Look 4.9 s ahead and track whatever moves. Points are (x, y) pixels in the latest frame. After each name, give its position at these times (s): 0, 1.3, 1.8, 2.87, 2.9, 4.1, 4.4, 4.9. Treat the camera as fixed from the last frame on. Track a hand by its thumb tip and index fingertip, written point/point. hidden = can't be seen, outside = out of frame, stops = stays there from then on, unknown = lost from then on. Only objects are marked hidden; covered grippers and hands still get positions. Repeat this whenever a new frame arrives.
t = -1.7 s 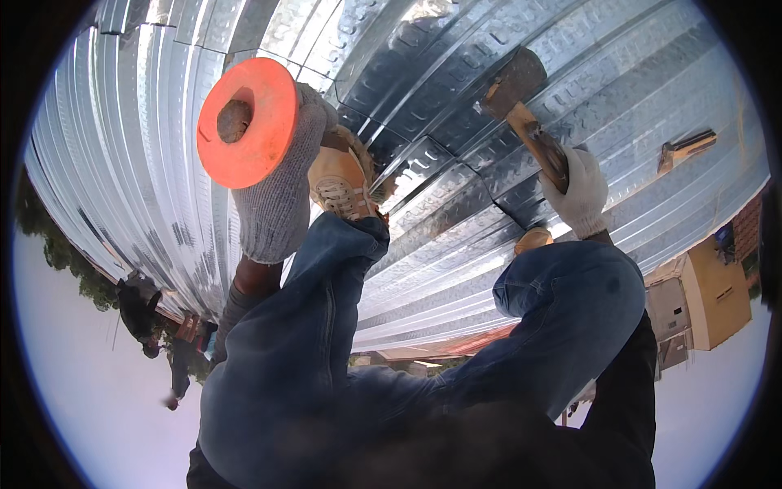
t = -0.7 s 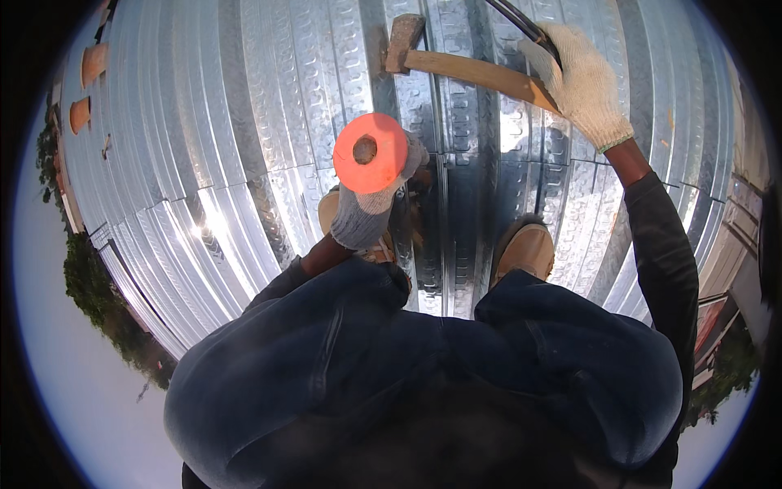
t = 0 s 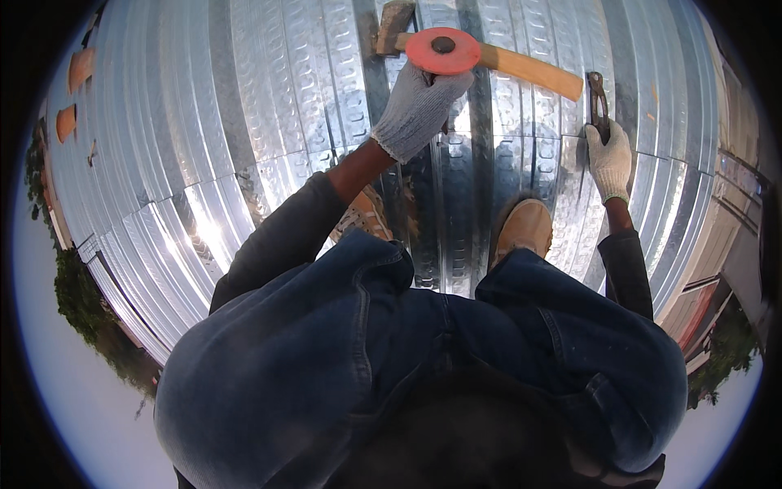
chisel with orange hand guard: (440, 71) (435, 59) (442, 58) (501, 110) (488, 94) (445, 79) (456, 53) (449, 62)
wooden-handled hatchet: (491, 57) outside outside (537, 8) (543, 14) (522, 133) (526, 133) (522, 56)
left hand: (471, 78)/(462, 70) (452, 51)/(445, 39) (459, 49)/(444, 52) (500, 114)/(487, 92) (497, 108)/(483, 88) (471, 89)/(463, 93) (485, 55)/(476, 54) (470, 49)/(461, 60)
right hand: (591, 125)/(607, 119) outside (547, 0)/outside (567, 64)/(577, 49) (566, 71)/(577, 57) (524, 189)/(534, 182) (527, 189)/(537, 185) (535, 110)/(558, 72)

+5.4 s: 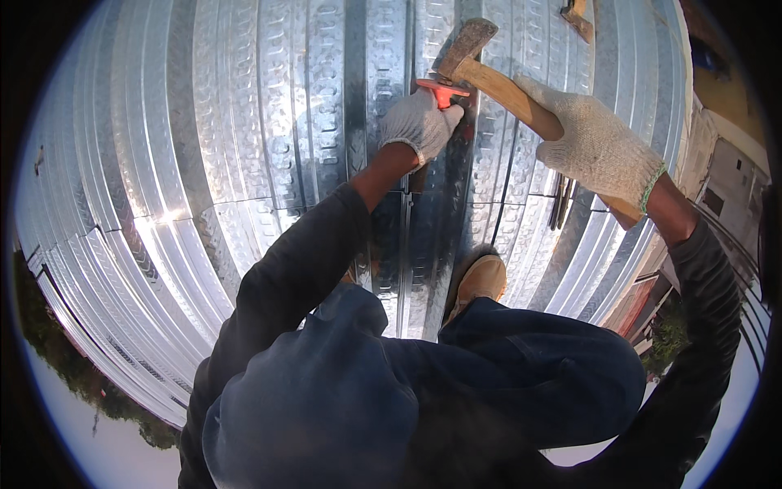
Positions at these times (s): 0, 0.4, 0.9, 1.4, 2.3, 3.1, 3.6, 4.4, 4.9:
chisel with orange hand guard: (437, 112) (433, 123) (426, 122) (435, 95) (389, 105) (400, 113) (406, 113) (398, 115) (435, 139)
wooden-handled hatchet: (519, 104) (517, 104) (534, 106) (557, 119) (521, 86) (508, 50) (505, 58) (501, 111) (515, 88)
left hand: (458, 107)/(434, 109) (460, 121)/(433, 122) (452, 122)/(442, 115) (469, 108)/(445, 95) (414, 97)/(407, 80) (420, 117)/(424, 105) (430, 107)/(425, 96) (424, 111)/(419, 102) (455, 163)/(442, 147)
right hand: (551, 126)/(525, 62) (552, 139)/(527, 77) (538, 148)/(542, 85) (545, 166)/(568, 102) (521, 129)/(522, 60) (531, 75)/(503, 28) (518, 91)/(503, 47) (515, 151)/(506, 88) (517, 126)/(505, 54)

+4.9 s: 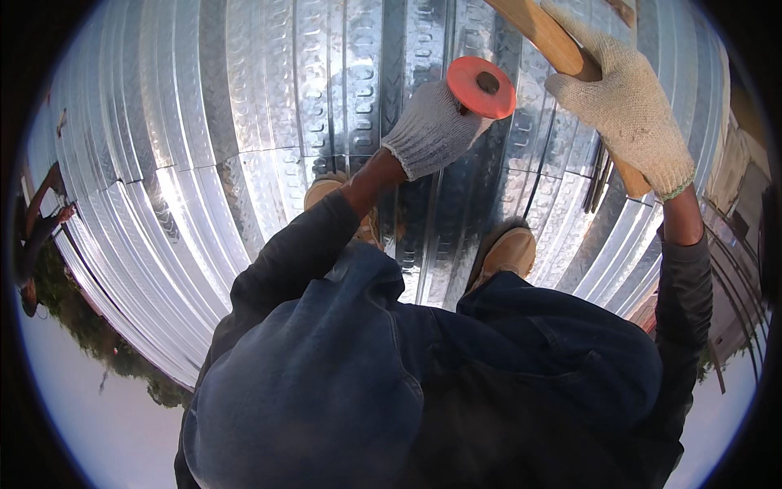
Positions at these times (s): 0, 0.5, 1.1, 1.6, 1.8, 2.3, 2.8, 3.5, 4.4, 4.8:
chisel with orange hand guard: (473, 98) (428, 51) (439, 68) (444, 73) (439, 74) (435, 74) (437, 70) (439, 61) (281, 56) (291, 67)
wooden-handled hatchet: (557, 46) (623, 64) outside outside (535, 28) (554, 62) (559, 89) (570, 119) (443, 211) (484, 194)
left hand: (492, 123)/(480, 107) (464, 44)/(457, 52) (465, 59)/(462, 50) (470, 65)/(470, 54) (466, 69)/(466, 58) (459, 70)/(459, 56) (463, 69)/(456, 67) (468, 49)/(458, 55) (303, 25)/(289, 16) (307, 41)/(306, 34)
right hand: (559, 84)/(546, 13) (607, 97)/(619, 25) (558, 24)/outside (590, 26)/outside (566, 55)/(529, 3) (570, 111)/(565, 40) (573, 144)/(567, 72) (575, 177)/(592, 112) (478, 241)/(472, 198) (492, 240)/(504, 206)

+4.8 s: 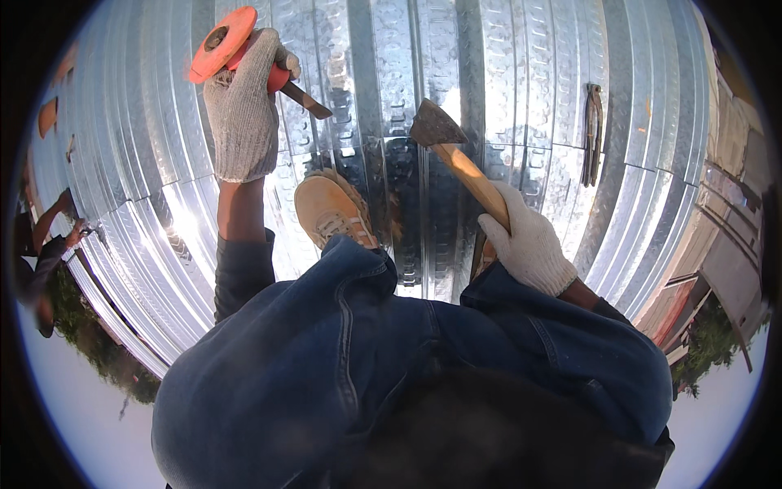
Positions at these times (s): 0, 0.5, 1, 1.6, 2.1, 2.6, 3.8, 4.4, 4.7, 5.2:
chisel with orange hand guard: (263, 67) (294, 81) (327, 94) (338, 101) (376, 96) (349, 114) (380, 56) (388, 87) (386, 96) (367, 95)
wooden-handled hatchet: (470, 175) (488, 159) (470, 170) (469, 197) (472, 191) (584, 177) (457, 190) (451, 212) (489, 184) (592, 195)
left hand: (273, 43)/(274, 39) (311, 56)/(311, 60) (351, 78)/(351, 94) (358, 93)/(362, 97) (410, 93)/(406, 94) (386, 108)/(380, 111) (405, 62)/(408, 53) (416, 97)/(421, 109) (404, 105)/(406, 115) (391, 94)/(396, 95)
right hand: (485, 221)/(493, 185) (498, 207)/(512, 192) (488, 212)/(508, 205) (483, 234)/(501, 228) (483, 227)/(503, 226) (611, 235)/(616, 193) (439, 206)/(450, 213) (430, 226)/(438, 237) (454, 203)/(465, 211) (592, 228)/(610, 215)

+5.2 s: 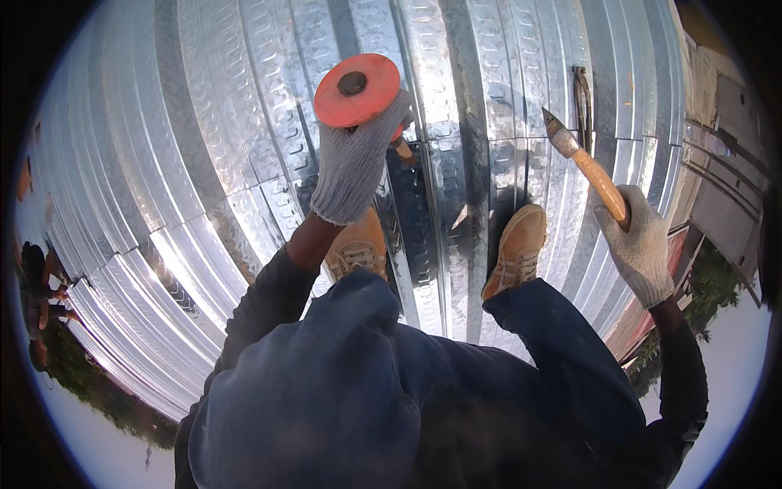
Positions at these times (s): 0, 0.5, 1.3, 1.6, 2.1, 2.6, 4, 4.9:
chisel with orange hand guard: (370, 105) (355, 95) (394, 53) (415, 42) (404, 47) (399, 56) (408, 73) (401, 75)
wooden-handled hatchet: (596, 177) (549, 129) (550, 83) (584, 3) (497, 20) outside (466, 26) (464, 35)
left hand: (397, 102)/(399, 102) (386, 83)/(386, 76) (413, 42)/(413, 40) (436, 45)/(422, 53) (428, 36)/(409, 52) (422, 46)/(399, 57) (417, 72)/(409, 73) (418, 67)/(399, 72)
right hand: (601, 209)/(615, 194) (569, 147)/(577, 123) (561, 115)/(567, 100) (558, 60)/(561, 48) (506, 75)/(515, 54) outside (508, 28)/(498, 8) (508, 54)/(502, 33)

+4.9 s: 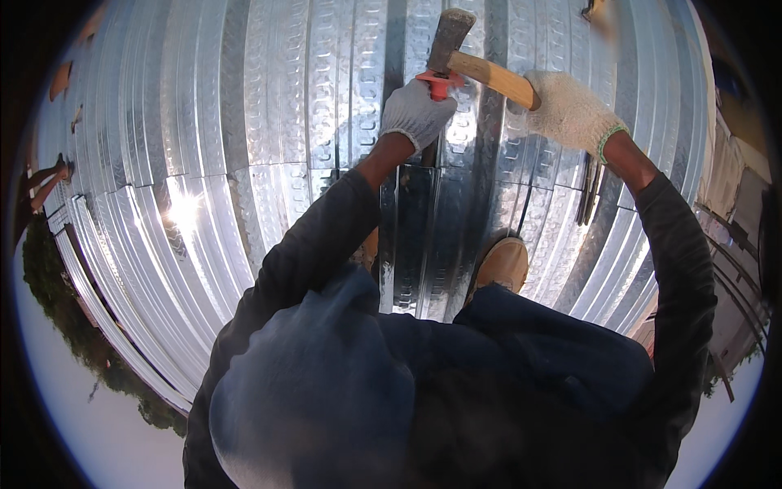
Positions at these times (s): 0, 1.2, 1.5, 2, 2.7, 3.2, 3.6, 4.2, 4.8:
chisel with orange hand guard: (436, 103) (435, 105) (431, 104) (434, 106) (422, 83) (320, 85) (207, 183) (204, 242) (228, 223)
wooden-handled hatchet: (501, 81) (576, 123) (584, 119) (572, 142) (530, 107) (512, 162) (465, 153) (455, 144) (468, 139)
left hand: (453, 99)/(435, 99) (454, 112)/(437, 105) (444, 109)/(437, 100) (450, 112)/(438, 108) (431, 82)/(428, 70) (340, 55)/(332, 51) (198, 157)/(189, 145) (195, 220)/(184, 211) (218, 206)/(203, 197)
right hand: (535, 107)/(535, 87) (580, 170)/(587, 155) (578, 164)/(586, 155) (570, 184)/(578, 174) (522, 147)/(532, 140) (534, 183)/(534, 149) (483, 161)/(489, 137) (479, 137)/(472, 113) (488, 139)/(477, 118)

